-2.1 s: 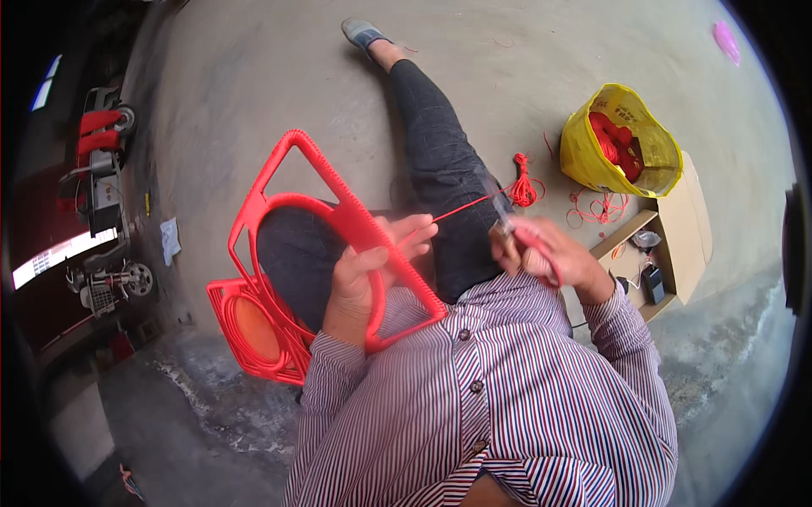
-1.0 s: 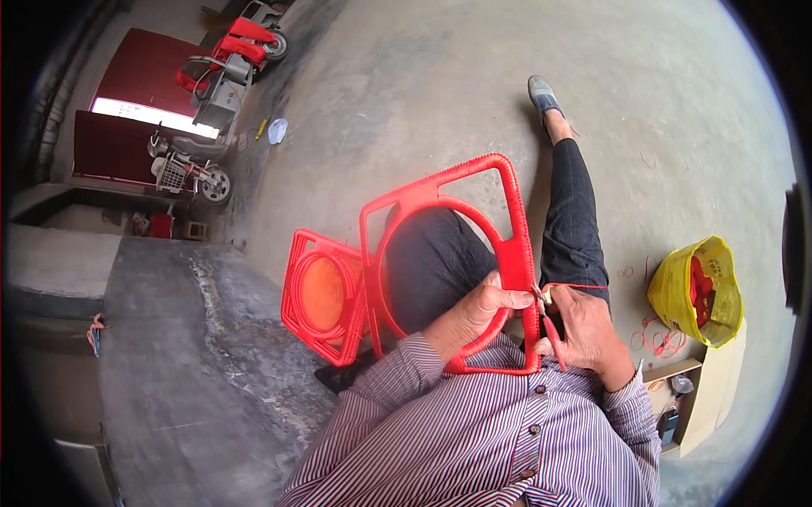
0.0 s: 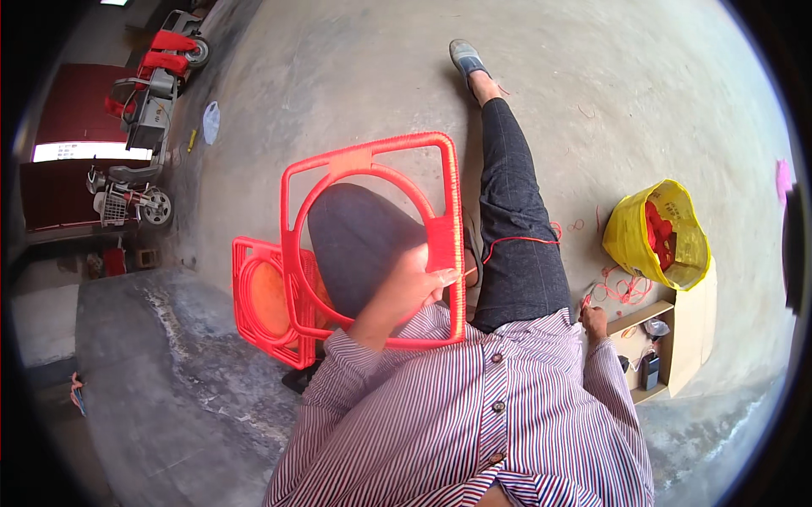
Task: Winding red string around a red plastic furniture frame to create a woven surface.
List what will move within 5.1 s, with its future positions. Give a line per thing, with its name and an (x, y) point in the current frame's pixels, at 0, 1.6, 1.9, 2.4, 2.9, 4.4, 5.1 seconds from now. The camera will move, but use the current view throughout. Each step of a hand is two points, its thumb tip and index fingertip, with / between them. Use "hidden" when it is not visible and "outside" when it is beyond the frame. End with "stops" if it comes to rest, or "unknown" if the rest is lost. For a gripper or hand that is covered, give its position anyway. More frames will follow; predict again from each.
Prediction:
red string-wrapped plastic frame: (370, 243) (345, 253) (355, 251) (355, 251) (358, 256) (363, 271) (371, 265)
left hand: (457, 272)/(455, 260) (458, 304)/(452, 288) (462, 300)/(459, 285) (464, 292)/(460, 278) (402, 252)/(393, 250) (370, 150)/(359, 161) (353, 162)/(345, 168)
right hand: (580, 300)/(579, 312) (468, 192)/(444, 215) (472, 186)/(448, 210) (470, 179)/(447, 203) (489, 176)/(462, 206) (485, 182)/(461, 213) (491, 179)/(465, 210)

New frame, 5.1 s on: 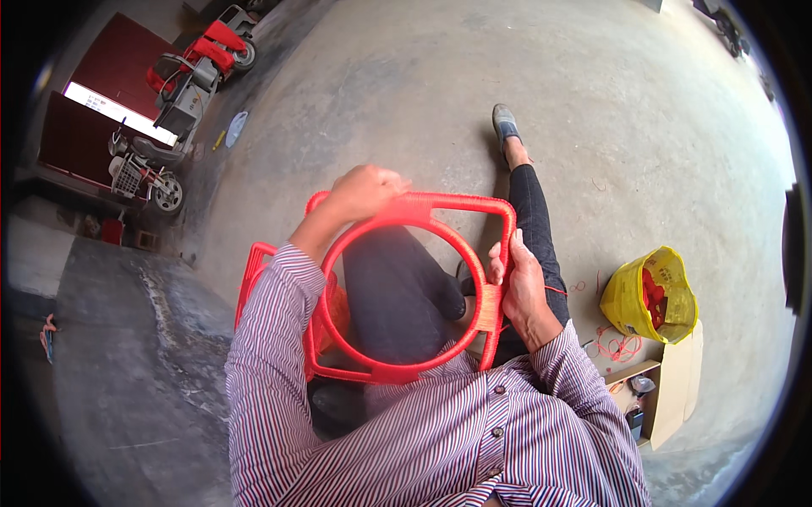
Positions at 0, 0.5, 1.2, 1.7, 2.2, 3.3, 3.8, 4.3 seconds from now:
red string-wrapped plastic frame: (403, 289) (401, 290) (395, 290) (405, 276) (400, 276) (403, 280) (415, 282) (419, 276)
left hand: (406, 193)/(395, 197) (414, 182)/(393, 195) (354, 160)/(357, 189) (307, 229)/(331, 231) (314, 248)/(323, 249) (312, 247)/(329, 251) (322, 251)/(345, 254) (327, 262)/(343, 258)
right hand: (522, 230)/(497, 253) (517, 231)/(495, 252) (522, 226)/(495, 252) (542, 224)/(518, 243) (541, 222)/(519, 240) (510, 247)/(491, 257) (514, 249)/(492, 260) (521, 249)/(506, 257)

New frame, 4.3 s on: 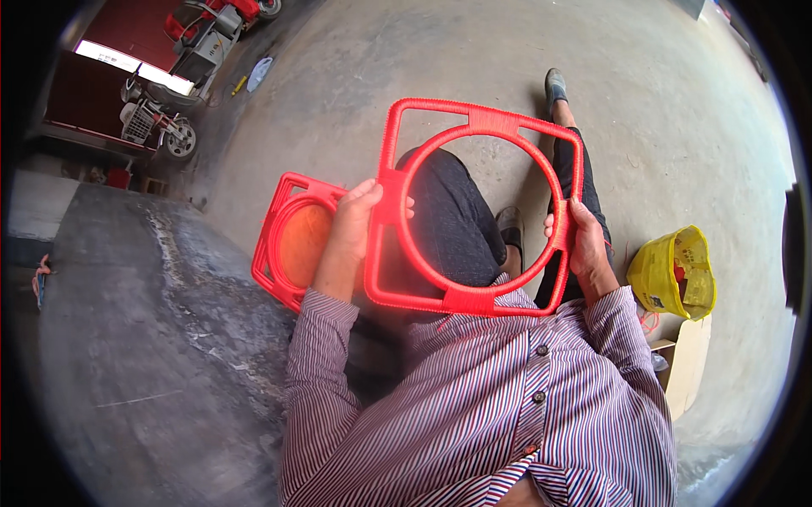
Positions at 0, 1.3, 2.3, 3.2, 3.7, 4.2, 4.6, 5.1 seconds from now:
red string-wrapped plastic frame: (477, 209) (479, 216) (484, 218) (486, 212) (493, 212) (472, 199) (402, 194) (307, 234)
left hand: (380, 185)/(396, 184) (385, 204)/(400, 208) (382, 205)/(397, 204) (441, 272)/(450, 240) (476, 306)/(487, 273) (497, 289)/(487, 258) (464, 260)/(441, 234) (359, 248)/(345, 241)
right hand: (575, 198)/(559, 204) (571, 200)/(554, 204) (573, 202)/(561, 198) (576, 197)/(561, 195) (577, 195)/(560, 193) (566, 204)/(531, 215) (549, 234)/(535, 240) (548, 228)/(537, 232)

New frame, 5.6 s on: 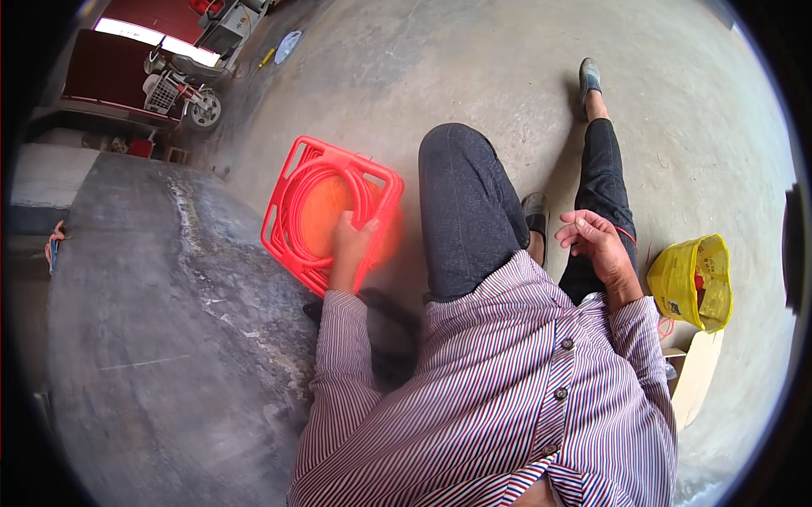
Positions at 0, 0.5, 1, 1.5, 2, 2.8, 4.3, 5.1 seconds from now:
red string-wrapped plastic frame: (330, 213) (331, 217) (329, 197) (331, 184) (309, 187) (336, 212) (333, 212) (378, 201)
left hand: (376, 220)/(363, 216) (373, 217)/(358, 216) (385, 224)/(365, 211) (357, 228)/(344, 208) (328, 241)/(318, 219) (319, 250)/(319, 251) (375, 234)/(355, 224) unknown

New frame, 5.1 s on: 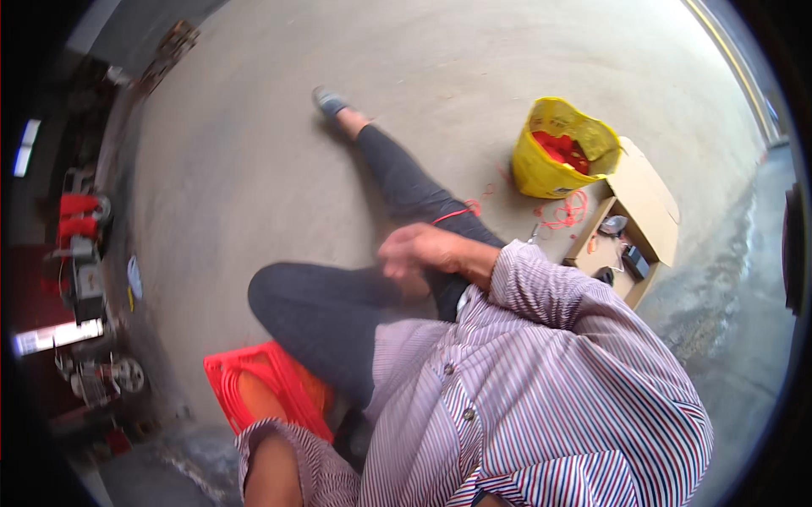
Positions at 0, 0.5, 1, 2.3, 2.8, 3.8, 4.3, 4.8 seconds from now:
large red string skein: hidden (558, 154) (558, 154) (558, 154) (538, 169) (393, 249) (227, 331) (265, 340)
right hand: (386, 251)/(384, 255) (386, 238)/(380, 248) (380, 237)/(373, 246) (578, 155)/(568, 148) (530, 187)/(538, 186) (472, 274)/(449, 267) (483, 215)/(480, 217) (476, 230)/(478, 231)

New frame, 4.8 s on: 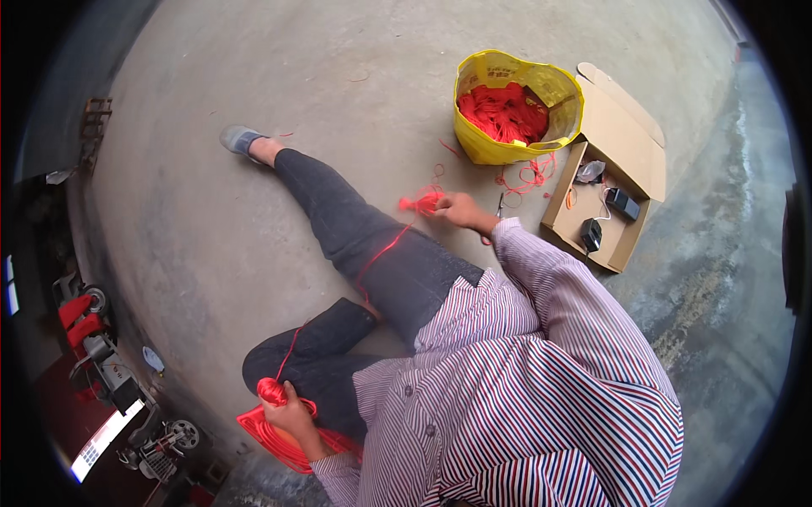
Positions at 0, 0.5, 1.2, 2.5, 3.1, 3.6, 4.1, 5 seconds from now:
small red string bundle: (424, 203) (558, 191) (550, 158) (550, 158) (550, 158) hidden hidden hidden
large red string skein: (277, 394) (273, 389) (274, 391) (305, 368) (305, 359) (312, 335) (307, 390) (332, 328)
thin wire: hidden hidden hidden (456, 150) hidden hidden (255, 316) (333, 301)
left hand: (285, 383)/(274, 386) (281, 379)/(267, 380) (284, 381)/(269, 383) (295, 362)/(290, 371) (298, 362)/(290, 368) (318, 335)/(301, 335) (324, 377)/(308, 378) (345, 316)/(345, 301)
right hand: (438, 214)/(441, 212) (569, 177)/(564, 182) (464, 184)/(465, 184) (461, 165)/(464, 171) (435, 144)/(436, 146) (328, 114)/(327, 105) (248, 302)/(239, 303) (342, 309)/(335, 303)

